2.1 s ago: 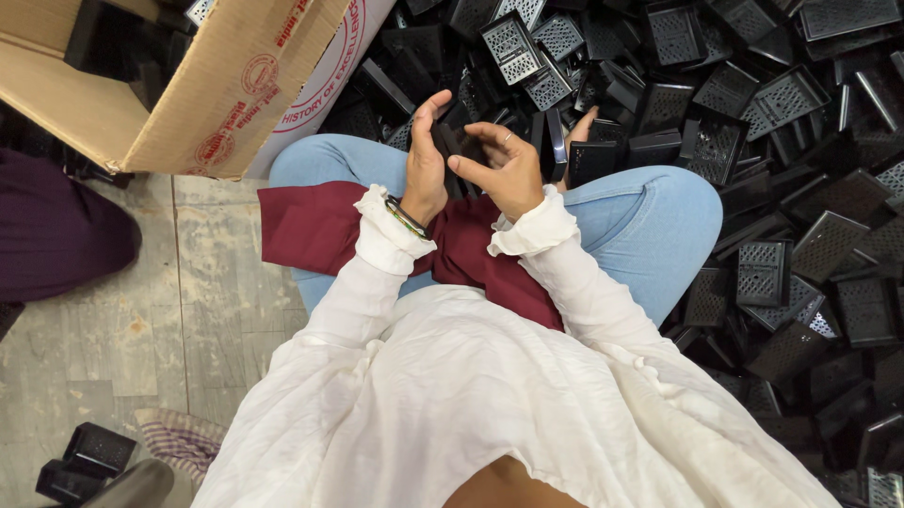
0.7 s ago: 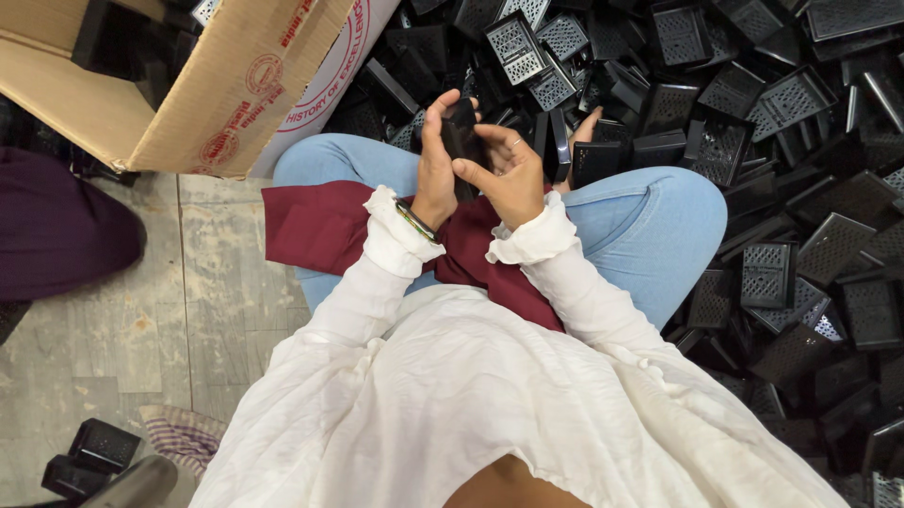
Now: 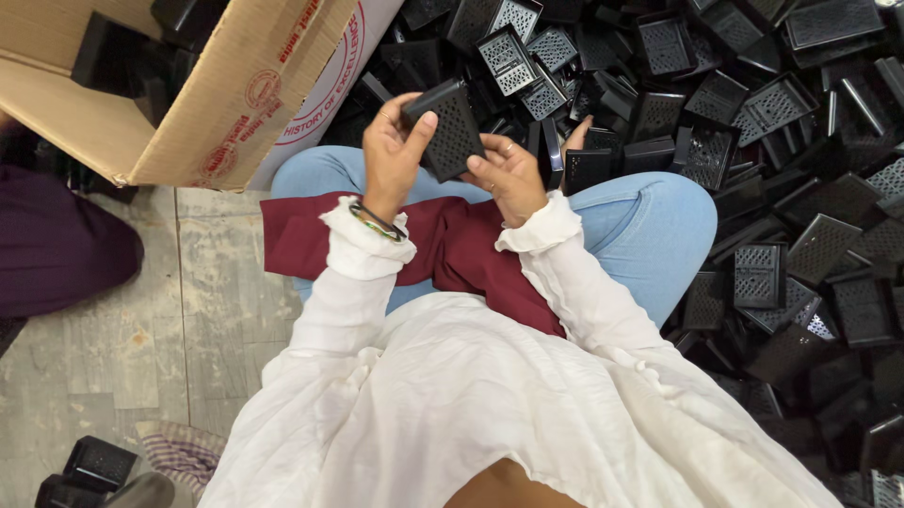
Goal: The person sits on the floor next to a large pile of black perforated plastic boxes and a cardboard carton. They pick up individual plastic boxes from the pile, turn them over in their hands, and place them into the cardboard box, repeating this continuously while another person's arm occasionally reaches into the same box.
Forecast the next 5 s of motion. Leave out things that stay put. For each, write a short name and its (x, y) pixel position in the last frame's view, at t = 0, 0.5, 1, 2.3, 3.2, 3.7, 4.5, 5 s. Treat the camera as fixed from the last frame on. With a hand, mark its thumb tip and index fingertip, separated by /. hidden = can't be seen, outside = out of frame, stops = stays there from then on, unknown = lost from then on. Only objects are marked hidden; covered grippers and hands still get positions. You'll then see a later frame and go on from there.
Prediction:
black perforated plastic box: hidden (513, 55) (404, 132) (463, 145) (450, 143) (446, 112) hidden hidden
black perforated plastic box: hidden hidden hidden hidden hidden hidden (436, 150) (399, 159)
right hand: (478, 158)/(475, 139) (498, 83)/(503, 82) (542, 86)/(558, 62) (456, 179)/(472, 133) (460, 173)/(467, 130) (490, 143)/(488, 130) (458, 176)/(460, 165) (594, 88)/(616, 64)

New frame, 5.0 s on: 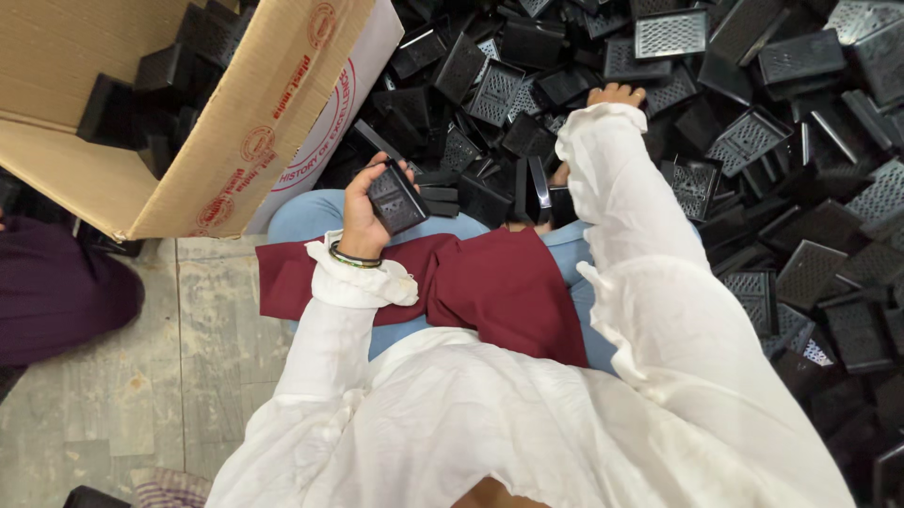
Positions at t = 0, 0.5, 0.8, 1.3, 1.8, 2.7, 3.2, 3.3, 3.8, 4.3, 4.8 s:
black perforated plastic box: (394, 196) (422, 194) (422, 212) (460, 173) (444, 179) (455, 151) hidden hidden hidden hidden hidden
black perforated plastic box: hidden hidden hidden hidden hidden hidden hidden (519, 134) (443, 247) (408, 225) (456, 199)
left hand: (382, 167)/(384, 153) (408, 159)/(410, 151) (412, 162)/(433, 173) (426, 145)/(451, 126) (384, 145)/(437, 125) (451, 167)/(449, 152) (134, 42)/(64, 24) (175, 65)/(121, 52) (447, 201)/(470, 201) (397, 175)/(415, 179) (444, 159)/(468, 149)
right hand: (580, 122)/(600, 100) (530, 138)/(528, 117) (529, 135)/(538, 127) (454, 205)/(470, 169) (443, 212)/(456, 172) (481, 182)/(472, 162) (538, 133)/(521, 115) (538, 132)/(522, 118) (461, 203)/(455, 187) (503, 129)/(494, 113) (464, 200)/(475, 176)

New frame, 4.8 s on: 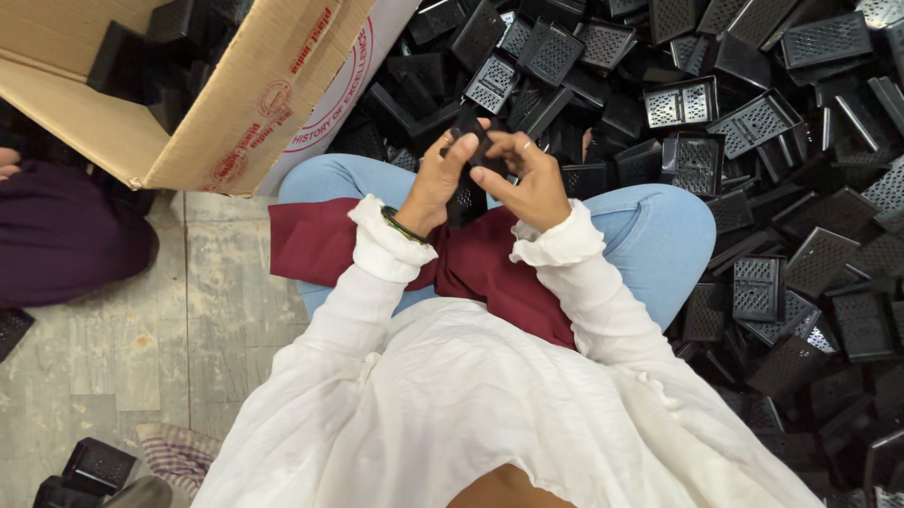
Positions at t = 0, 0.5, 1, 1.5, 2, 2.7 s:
black perforated plastic box: (468, 172) (464, 160) (455, 150) (456, 132) hidden hidden
left hand: (458, 130)/(481, 122) (397, 117)/(452, 103) (464, 139)/(456, 104) (467, 160)/(457, 142) (197, 9)/outside (404, 141)/(394, 114)
right hand: (476, 173)/(488, 149) (457, 188)/(470, 154) (455, 188)/(468, 147) (492, 163)/(483, 151) (560, 101)/(544, 90) (503, 104)/(538, 77)

